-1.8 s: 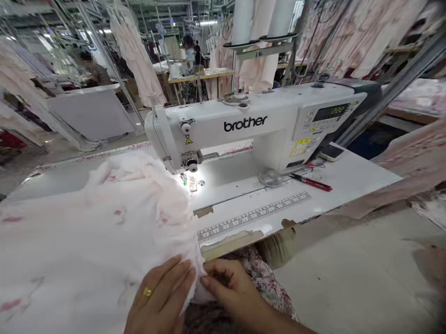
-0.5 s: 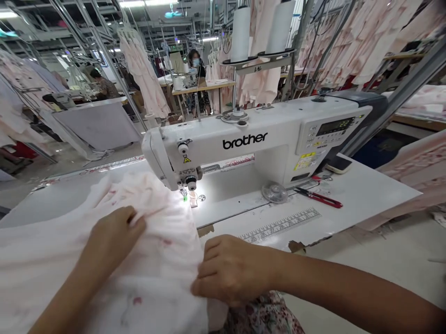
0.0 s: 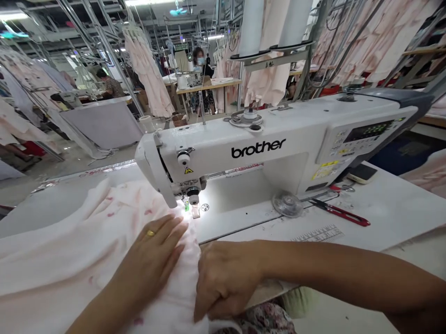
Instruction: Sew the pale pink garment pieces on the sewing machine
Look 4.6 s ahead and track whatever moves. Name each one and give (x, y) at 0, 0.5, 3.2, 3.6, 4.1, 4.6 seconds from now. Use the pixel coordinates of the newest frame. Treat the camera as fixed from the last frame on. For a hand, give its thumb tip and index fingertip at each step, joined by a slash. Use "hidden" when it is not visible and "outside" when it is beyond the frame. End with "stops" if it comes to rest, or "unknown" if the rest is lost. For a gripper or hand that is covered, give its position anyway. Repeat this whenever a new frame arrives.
large pale pink floral garment: (105, 255) (116, 242) (100, 243) (106, 237) (111, 236) (110, 240)
left hand: (175, 244)/(186, 227) (180, 225)/(188, 217) (157, 233)/(180, 218) (161, 210)/(178, 208) (187, 238)/(183, 224) (167, 218)/(160, 235)
right hand: (206, 316)/(193, 323) (206, 288)/(202, 291) (194, 248)/(197, 253) (191, 227)/(189, 234) (195, 221)/(190, 218) (190, 224)/(192, 229)

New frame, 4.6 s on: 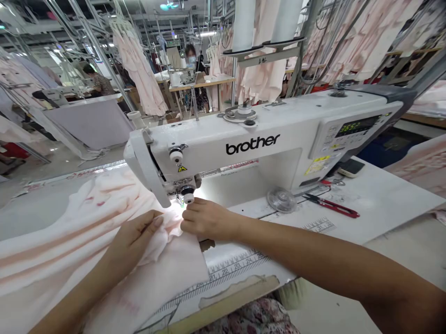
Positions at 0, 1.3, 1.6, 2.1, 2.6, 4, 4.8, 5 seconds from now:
large pale pink floral garment: (101, 243) (111, 238) (98, 240) (100, 233) (106, 233) (88, 239) (94, 240) (88, 241)
left hand: (163, 218)/(155, 236) (172, 242)/(189, 231) (173, 237)/(189, 228) (171, 224)/(185, 221) (179, 214)/(176, 220) (165, 237)/(167, 236) (170, 253)/(184, 231) (165, 240)/(176, 241)
right hand: (187, 223)/(189, 228) (195, 234)/(197, 233) (192, 232)/(190, 229) (192, 225)/(194, 223) (193, 230)/(194, 229) (198, 266)/(194, 259) (202, 269)/(203, 263) (197, 260)/(194, 258)

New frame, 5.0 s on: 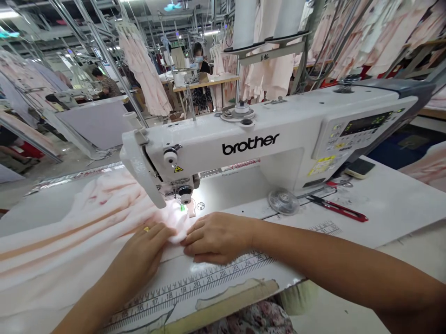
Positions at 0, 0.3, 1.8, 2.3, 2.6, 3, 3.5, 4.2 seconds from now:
large pale pink floral garment: (87, 239) (91, 238) (92, 228) (92, 231) (90, 231) (89, 233) (94, 226) (90, 224)
left hand: (163, 240)/(174, 241) (173, 240)/(170, 231) (174, 230)/(184, 232) (176, 232)/(185, 232) (176, 232)/(187, 231) (175, 233)/(184, 231) (168, 231)/(182, 229) (169, 223)/(183, 219)
right hand: (194, 261)/(192, 259) (196, 261)/(196, 255) (197, 253)/(191, 248) (197, 252)/(193, 250) (191, 227)/(190, 227) (189, 237)/(191, 237) (190, 237)/(192, 238) (190, 235)/(184, 225)

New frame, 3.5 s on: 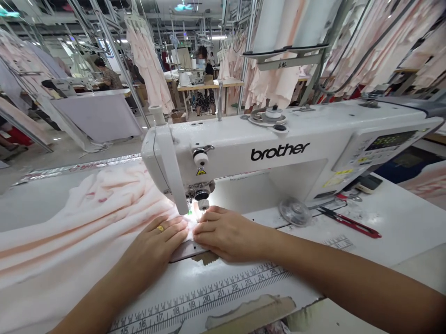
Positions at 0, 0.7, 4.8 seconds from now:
left hand: (178, 237)/(192, 235) (179, 229)/(192, 224) unknown
right hand: (202, 245)/(202, 246) (200, 243)/(194, 231) unknown

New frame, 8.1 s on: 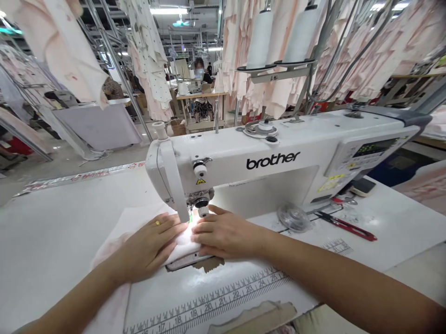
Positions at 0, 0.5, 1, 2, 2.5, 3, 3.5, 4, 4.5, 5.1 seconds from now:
curved pale pink ruffled fabric piece: (129, 232) (129, 230) (126, 229) (128, 224) (128, 224) (105, 265) (99, 267) (113, 272) (109, 266) (116, 267)
left hand: (173, 241)/(193, 225) (173, 242)/(193, 232) (171, 232)/(192, 225) (169, 224)/(188, 222) (169, 225)/(187, 223) (146, 198)/(148, 197) (182, 258)/(165, 259) (182, 242)/(184, 248) (189, 229)/(183, 232) (182, 259)/(198, 244)
right hand: (199, 253)/(198, 244) (201, 250)/(201, 241) (201, 240)/(199, 232) (199, 246)/(194, 228) (200, 241)/(197, 228) (199, 241)/(197, 230) (194, 261)/(197, 238) (196, 260)/(186, 249) (201, 258)/(193, 254) (201, 262)/(202, 261)

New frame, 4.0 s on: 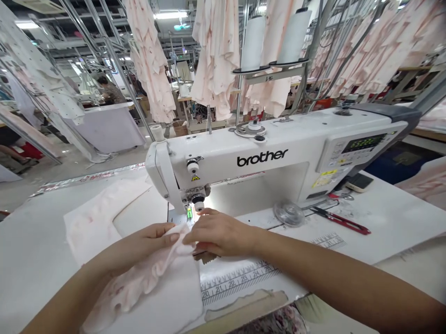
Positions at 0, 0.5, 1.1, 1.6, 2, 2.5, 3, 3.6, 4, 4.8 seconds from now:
curved pale pink ruffled fabric piece: (118, 260) (115, 256) (121, 257) (115, 254) (118, 251) (118, 246) (122, 236) (120, 236) (119, 236) (140, 291)
left hand: (180, 235)/(183, 241) (187, 224)/(183, 227) (181, 252)/(196, 238) (178, 239)/(194, 226) (179, 236)/(195, 224) (177, 241)/(192, 234) (173, 234)/(191, 228) (172, 222)/(188, 220) (171, 219)/(182, 213) (159, 321)/(173, 308)
right hand: (193, 252)/(185, 242) (198, 250)/(191, 247) (198, 254)/(200, 253) (195, 234)/(197, 233) (197, 232)/(195, 229) (198, 237)/(198, 237) (198, 238)/(196, 233) (197, 236)/(198, 228) (198, 232)/(199, 227) (186, 276)/(177, 250)

